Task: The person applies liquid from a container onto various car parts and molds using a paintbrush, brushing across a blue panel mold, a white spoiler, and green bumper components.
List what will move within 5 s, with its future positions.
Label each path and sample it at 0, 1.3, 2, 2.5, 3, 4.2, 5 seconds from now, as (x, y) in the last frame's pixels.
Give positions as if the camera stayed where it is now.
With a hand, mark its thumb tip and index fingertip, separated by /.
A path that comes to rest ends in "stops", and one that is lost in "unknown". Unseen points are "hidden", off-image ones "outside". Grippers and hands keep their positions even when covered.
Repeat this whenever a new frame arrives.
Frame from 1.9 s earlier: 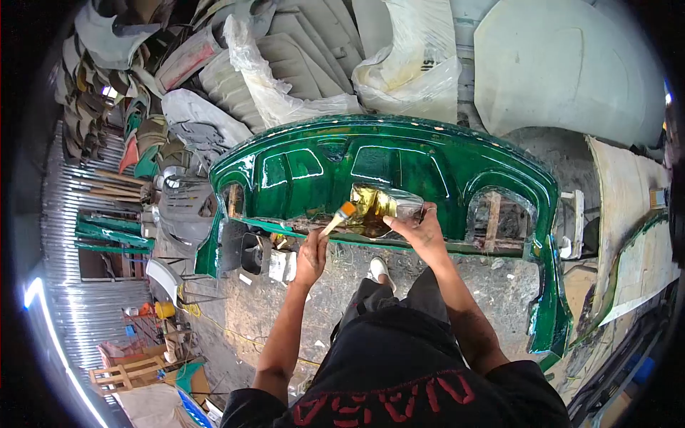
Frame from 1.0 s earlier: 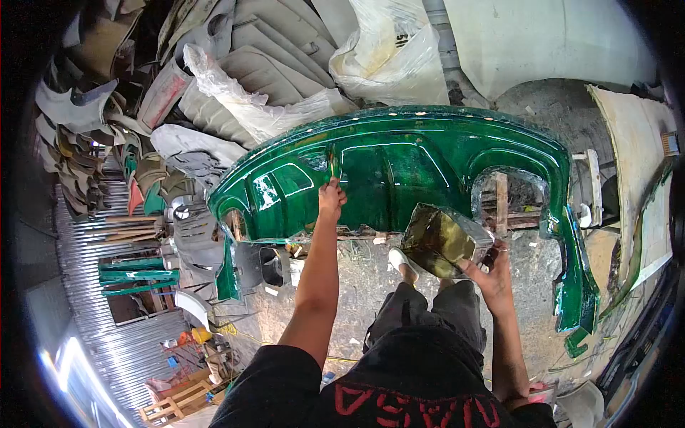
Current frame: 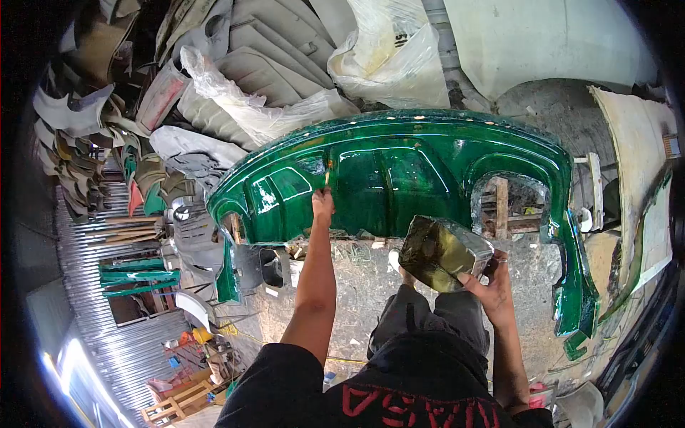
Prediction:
paintbrush with orange bristles: (327, 175) (331, 175) (325, 184) (327, 180) (323, 222) (285, 170) (281, 172)
cut-open metal can: (444, 255) (448, 267) (440, 273) (440, 280) (437, 277) (386, 316) (379, 308)
left hand: (327, 186)/(329, 191) (332, 187)/(331, 193) (323, 194)/(319, 197) (322, 188)/(320, 192) (316, 228)/(308, 227) (283, 179)/(284, 181) (283, 180)/(290, 178)
right hand: (462, 278)/(486, 247) (467, 289)/(488, 261) (460, 297)/(482, 266) (460, 302)/(484, 272) (459, 300)/(482, 270) (395, 350)/(426, 335) (387, 346)/(418, 333)

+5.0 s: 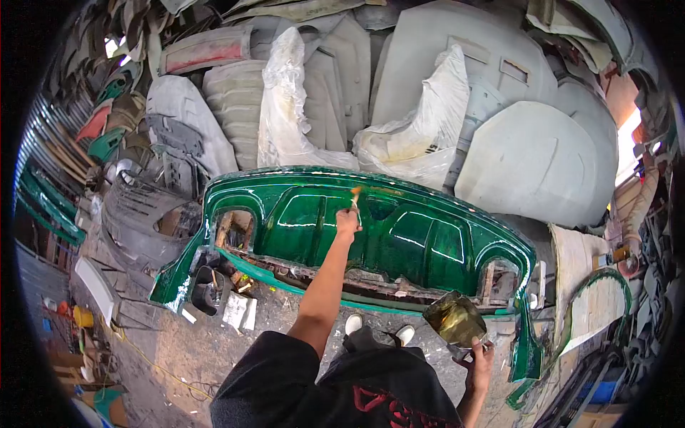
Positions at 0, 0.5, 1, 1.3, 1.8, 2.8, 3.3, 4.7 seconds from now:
paintbrush with orange bristles: (354, 200) (290, 195) (289, 196) (280, 203) (289, 194) (324, 231) (323, 238) (399, 270)
cut-open metal can: (456, 321) (455, 322) (451, 320) (452, 318) (454, 324) (466, 327) (484, 335) (506, 421)
left hand: (354, 208)/(358, 209) (293, 202)/(297, 204) (290, 204)/(290, 206) (284, 210)/(289, 210) (288, 202)/(293, 204) (313, 242)/(315, 239) (318, 231)/(316, 224) (388, 282)/(383, 277)
right hand: (477, 340)/(481, 337) (476, 339)/(480, 335) (476, 337)/(477, 335) (475, 335)/(480, 330) (476, 343)/(480, 340) (479, 341)/(481, 339) (495, 347)/(494, 345) outside

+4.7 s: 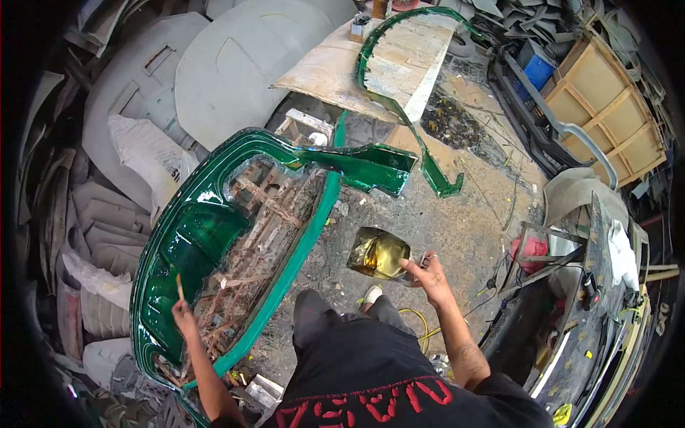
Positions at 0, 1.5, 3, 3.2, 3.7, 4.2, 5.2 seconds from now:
paintbrush with orange bristles: (180, 289) (348, 156) (474, 78) (472, 73) (479, 43) (480, 17) (486, 17)
cut-open metal can: (383, 256) (499, 169) (538, 105) (532, 88) (525, 53) (507, 34) (492, 17)
left hand: (182, 302)/(182, 302) (337, 162)/(337, 163) (471, 79)/(470, 80) (471, 74)/(470, 75) (478, 43)/(479, 45) (476, 14)/(475, 16) (484, 15)/(483, 17)
right hand: (405, 262)/(419, 255) (518, 174)/(517, 181) (551, 110)/(551, 116) (544, 91)/(543, 96) (533, 54)/(532, 58) (516, 33)/(517, 40) (497, 16)/(497, 19)

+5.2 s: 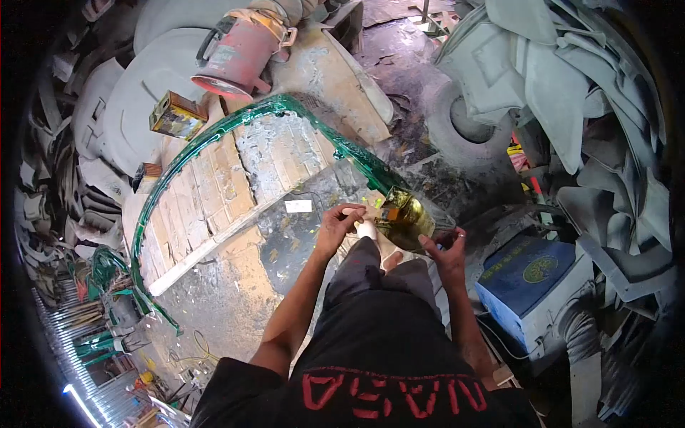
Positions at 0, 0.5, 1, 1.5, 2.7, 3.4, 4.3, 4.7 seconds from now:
paintbrush with orange bristles: (369, 218) (331, 154) (362, 173) (335, 155) (364, 182) (311, 140) (328, 152) (355, 165)
cut-open metal can: (410, 223) (413, 199) (431, 208) (442, 215) (382, 185) (402, 182) (433, 221) (433, 222)
left hand: (361, 211)/(364, 210) (320, 155)/(324, 153) (356, 184)/(357, 175) (335, 172)/(334, 163) (361, 182)/(362, 180) (303, 149)/(306, 143) (325, 171)/(326, 157) (347, 177)/(349, 168)
right hand: (422, 239)/(445, 230) (427, 212)/(446, 209) (449, 218)/(465, 215) (461, 227)/(475, 226) (386, 201)/(416, 184) (414, 192)/(436, 192) (450, 235)/(465, 233) (449, 237)/(466, 236)

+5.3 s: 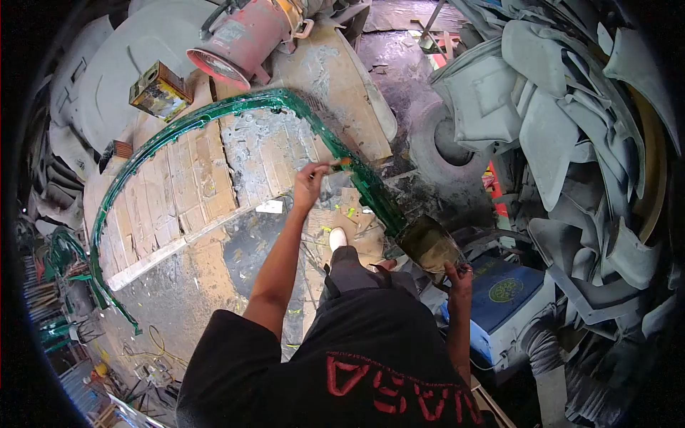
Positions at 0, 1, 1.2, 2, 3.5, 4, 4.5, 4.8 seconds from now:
paintbrush with orange bristles: (335, 164) (312, 142) (342, 173) (356, 188) (400, 233) (401, 238) (398, 240) (409, 228)
cut-open metal can: (431, 246) (438, 248) (437, 247) (452, 243) (467, 239) (468, 238) (462, 237) (454, 240)
left hand: (326, 171)/(329, 165) (304, 158)/(306, 149) (337, 191)/(340, 179) (354, 204)/(356, 193) (396, 236)/(397, 232) (396, 252)/(401, 240) (390, 244)/(390, 240) (398, 232)/(399, 228)
right hand: (449, 264)/(460, 261) (456, 265)/(463, 264) (456, 265)/(463, 264) (474, 259)/(478, 258) (487, 250)/(490, 245) (486, 250)/(490, 245) (482, 245)/(485, 239) (467, 250)/(475, 241)

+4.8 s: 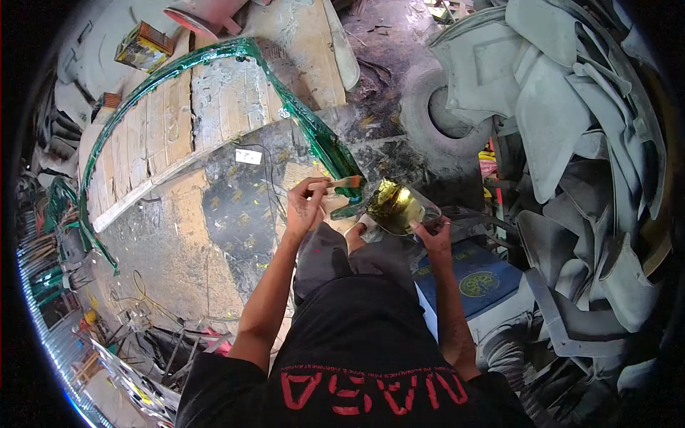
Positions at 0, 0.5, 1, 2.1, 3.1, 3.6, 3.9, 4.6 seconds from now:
paintbrush with orange bristles: (340, 183) (353, 203) (341, 196) (315, 170) (326, 181) (320, 178) (339, 198) (325, 183)
cut-open metal can: (402, 209) (382, 207) (395, 207) (391, 200) (373, 195) (390, 203) stops
left hand: (324, 185)/(328, 182) (348, 201)/(349, 196) (330, 194)/(333, 190) (306, 176)/(309, 171) (313, 183)/(317, 179) (319, 194)/(319, 182) (327, 208)/(334, 198) (317, 187)/(321, 183)
right hand: (415, 223)/(431, 215) (388, 221)/(411, 209) (404, 218)/(423, 214) (400, 214)/(424, 206) (379, 202)/(405, 195) (399, 213)/(422, 208) (397, 213)/(420, 207) (403, 217)/(427, 210)

